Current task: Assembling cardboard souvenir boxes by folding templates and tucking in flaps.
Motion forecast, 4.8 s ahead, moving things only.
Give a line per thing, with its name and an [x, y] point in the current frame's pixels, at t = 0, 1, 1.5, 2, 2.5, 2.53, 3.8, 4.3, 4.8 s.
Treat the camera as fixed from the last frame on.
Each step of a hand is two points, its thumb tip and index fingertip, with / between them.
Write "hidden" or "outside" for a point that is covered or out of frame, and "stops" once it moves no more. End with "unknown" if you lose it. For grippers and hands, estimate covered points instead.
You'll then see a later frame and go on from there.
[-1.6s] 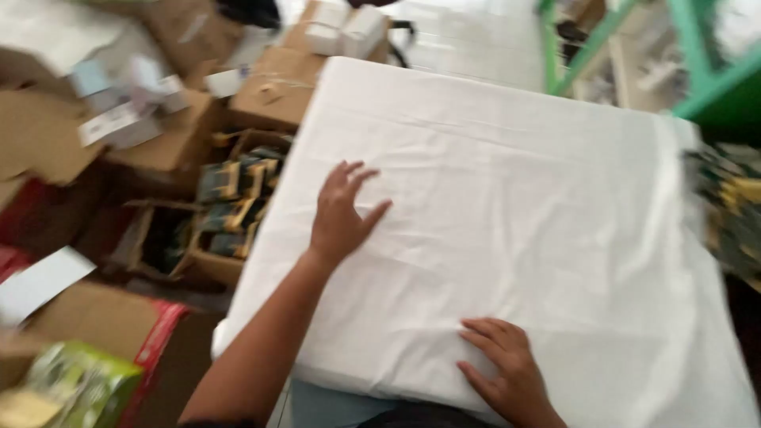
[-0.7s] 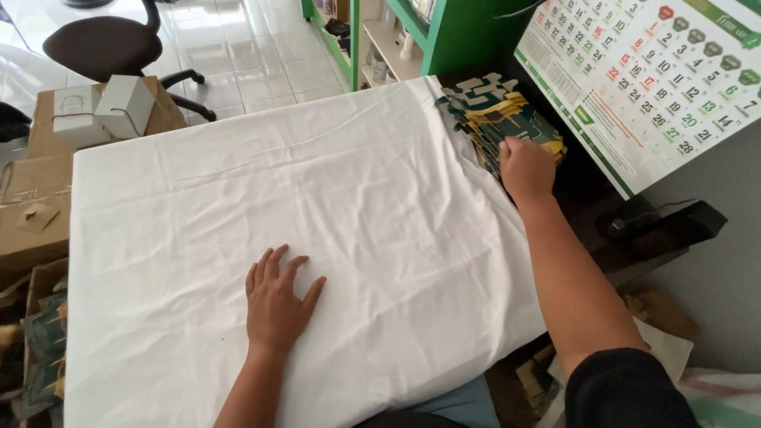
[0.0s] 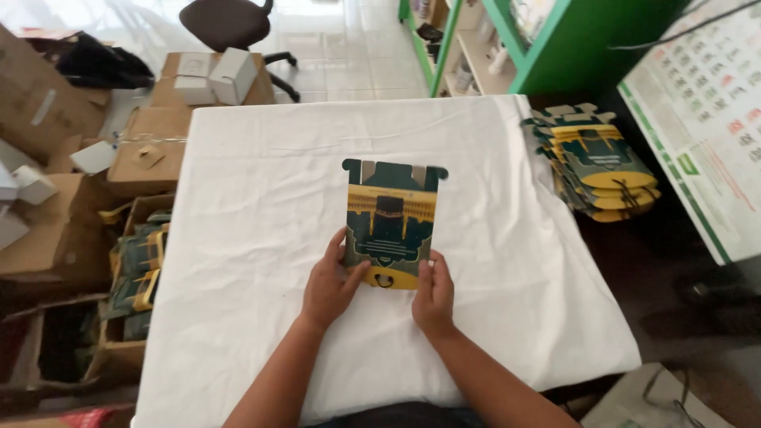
green and gold cardboard souvenir box: [390, 226] [356, 260] [360, 259] [370, 248] [354, 230] stops
left hand: [371, 263]/[348, 228] [385, 325]/[390, 253] [393, 332]/[392, 239] [372, 273]/[368, 254] [341, 289]/[303, 248] [349, 294]/[301, 260] [350, 274]/[351, 266] [356, 268]/[357, 257] [355, 270]/[356, 263]
right hand: [423, 262]/[412, 251] [387, 256]/[372, 245] [379, 263]/[374, 244] [391, 243]/[396, 245] [390, 256]/[389, 260] [390, 259]/[389, 263] [400, 269]/[397, 262] [400, 260]/[396, 249] [401, 265]/[397, 248]

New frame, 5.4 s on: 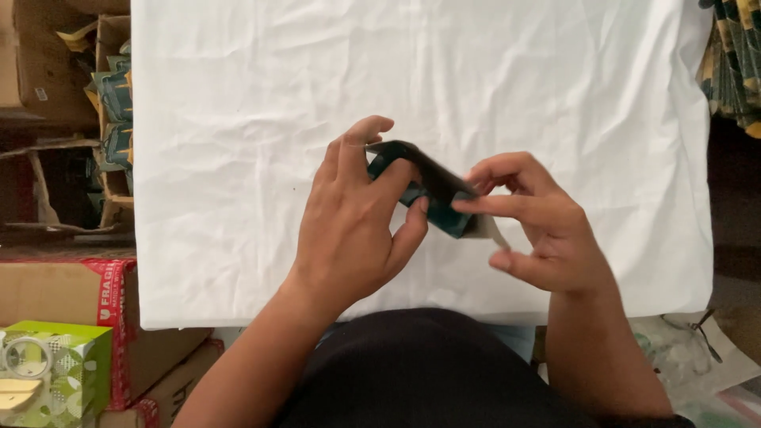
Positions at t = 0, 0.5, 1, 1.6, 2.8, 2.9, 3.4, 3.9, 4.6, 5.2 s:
green and gold cardboard souvenir box: [428, 188] [431, 184] [445, 185] [445, 194] [436, 162] [436, 161] [434, 179] [435, 181] [438, 176] [440, 195]
left hand: [421, 195]/[405, 190] [417, 197]/[414, 192] [448, 216]/[446, 208] [445, 219]/[449, 217] [422, 196]/[420, 138] [430, 205]/[437, 145] [429, 203]/[414, 157] [423, 195]/[418, 180] [418, 197]/[417, 164] [413, 229]/[394, 175]
right hand: [491, 255]/[461, 206] [485, 217]/[464, 197] [471, 203]/[476, 185] [480, 189]/[490, 187] [456, 190]/[444, 149] [453, 190]/[439, 152] [439, 172]/[436, 170] [442, 165]/[439, 170] [448, 201]/[452, 173] [469, 227]/[490, 179]

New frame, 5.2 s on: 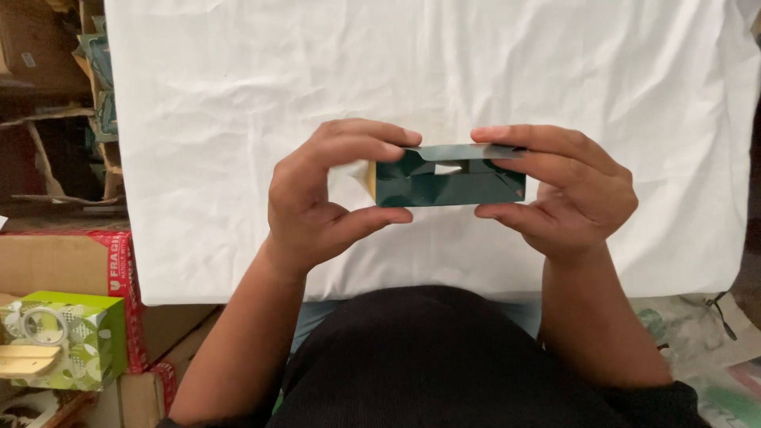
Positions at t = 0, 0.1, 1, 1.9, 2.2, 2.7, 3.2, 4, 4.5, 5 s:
green and gold cardboard souvenir box: [445, 176] [442, 173] [430, 165] [444, 190] [444, 185] [431, 163] [445, 184] [436, 172] [433, 136] [455, 127]
left hand: [413, 215]/[392, 154] [405, 207]/[367, 105] [480, 232]/[389, 74] [464, 233]/[453, 125] [461, 227]/[444, 115] [472, 206]/[408, 97] [467, 202]/[453, 138] [478, 203]/[416, 118] [487, 218]/[379, 93] [422, 167]/[429, 108]
right hand: [477, 210]/[503, 156] [474, 210]/[506, 159] [468, 223]/[448, 191] [478, 172]/[512, 162] [471, 173]/[499, 156] [445, 202]/[452, 142] [488, 162]/[472, 166] [468, 195]/[499, 134] [440, 192]/[474, 129] [490, 157]/[517, 108]

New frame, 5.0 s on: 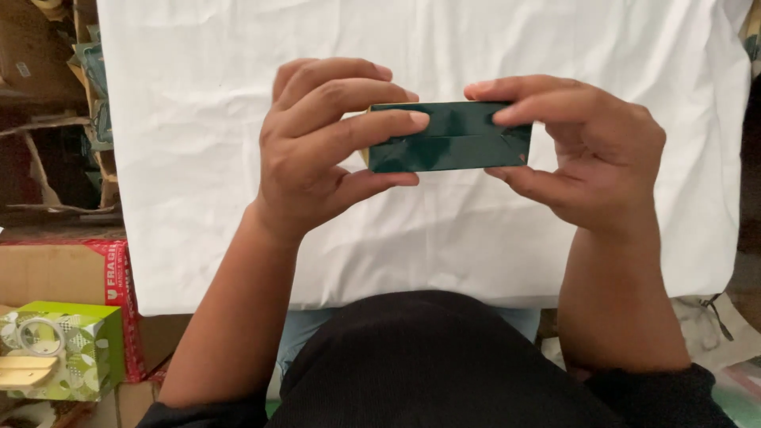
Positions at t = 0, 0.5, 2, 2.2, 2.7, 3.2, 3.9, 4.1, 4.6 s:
green and gold cardboard souvenir box: [446, 137] [394, 91] [420, 119] [418, 119] [412, 117] [421, 118] [406, 114] [400, 115] [409, 119]
left hand: [414, 177]/[420, 118] [285, 91]/[303, 69] [411, 158]/[373, 101] [413, 159]/[372, 100] [410, 158]/[373, 102] [418, 160]/[374, 103] [414, 159]/[372, 102] [412, 160]/[370, 102] [413, 179]/[377, 134]
right hand: [482, 166]/[507, 118] [432, 154]/[473, 70] [429, 151]/[508, 72] [454, 138]/[461, 109] [437, 135]/[433, 152] [516, 94]/[538, 82] [433, 119]/[427, 128] [429, 97]/[421, 95] [409, 152]/[407, 124]

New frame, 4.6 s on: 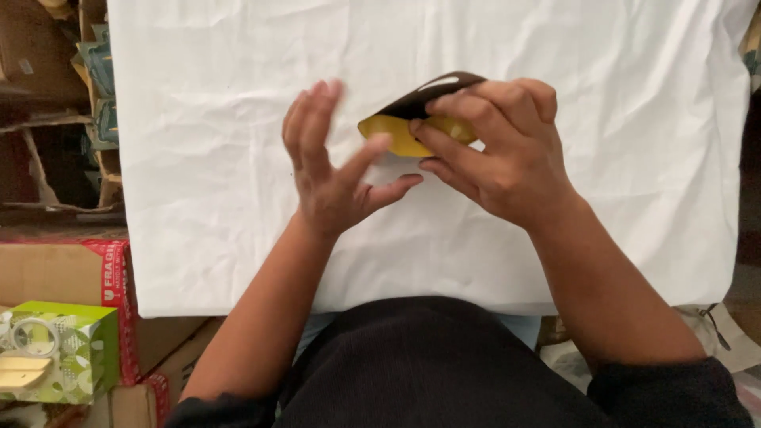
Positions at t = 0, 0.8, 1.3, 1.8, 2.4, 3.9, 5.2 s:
green and gold cardboard souvenir box: [419, 121] [433, 119] [431, 123] [435, 119] [432, 121] [444, 120] [447, 148]
left hand: [419, 181]/[386, 135] [399, 120]/[398, 105] [407, 136]/[407, 113] [407, 124]/[426, 125] [409, 122]/[412, 116] [405, 120]/[427, 127] outside/[382, 38]
right hand: [418, 154]/[416, 126] [475, 130]/[465, 106] [470, 124]/[457, 116] [466, 121]/[475, 121] [454, 135]/[452, 92] [440, 65]/[504, 62] [577, 27]/[546, 49]

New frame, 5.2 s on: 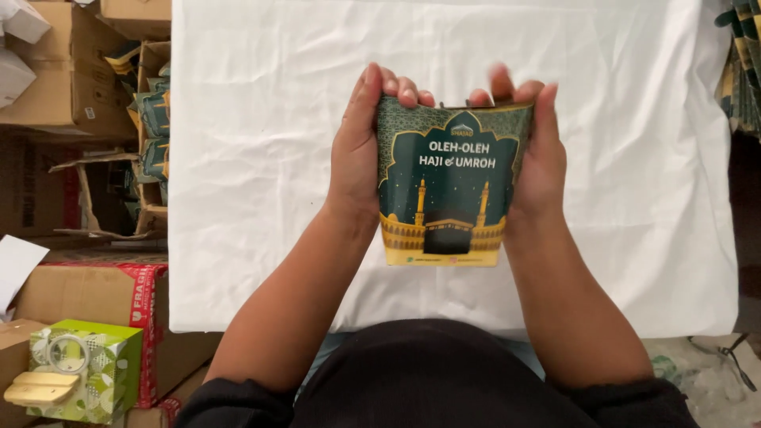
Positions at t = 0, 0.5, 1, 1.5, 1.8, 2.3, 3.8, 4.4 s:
green and gold cardboard souvenir box: [449, 184] [487, 108] [429, 135] [87, 98] [148, 135] stops
green and gold cardboard souvenir box: hidden hidden hidden hidden hidden hidden [421, 118] [428, 168]
left hand: [373, 69]/[390, 98] [355, 92]/[346, 42] [406, 148]/[399, 118] [67, 130]/[84, 117] [68, 138]/[67, 171] [433, 162]/[427, 127] [397, 133]/[355, 95] [451, 243]/[390, 95]
right hand: [549, 87]/[524, 104] [474, 165]/[510, 112] [476, 184]/[468, 161] [446, 226]/[450, 207] [447, 230]/[450, 212] [461, 218]/[464, 190] [452, 177]/[468, 159] [495, 203]/[477, 179]

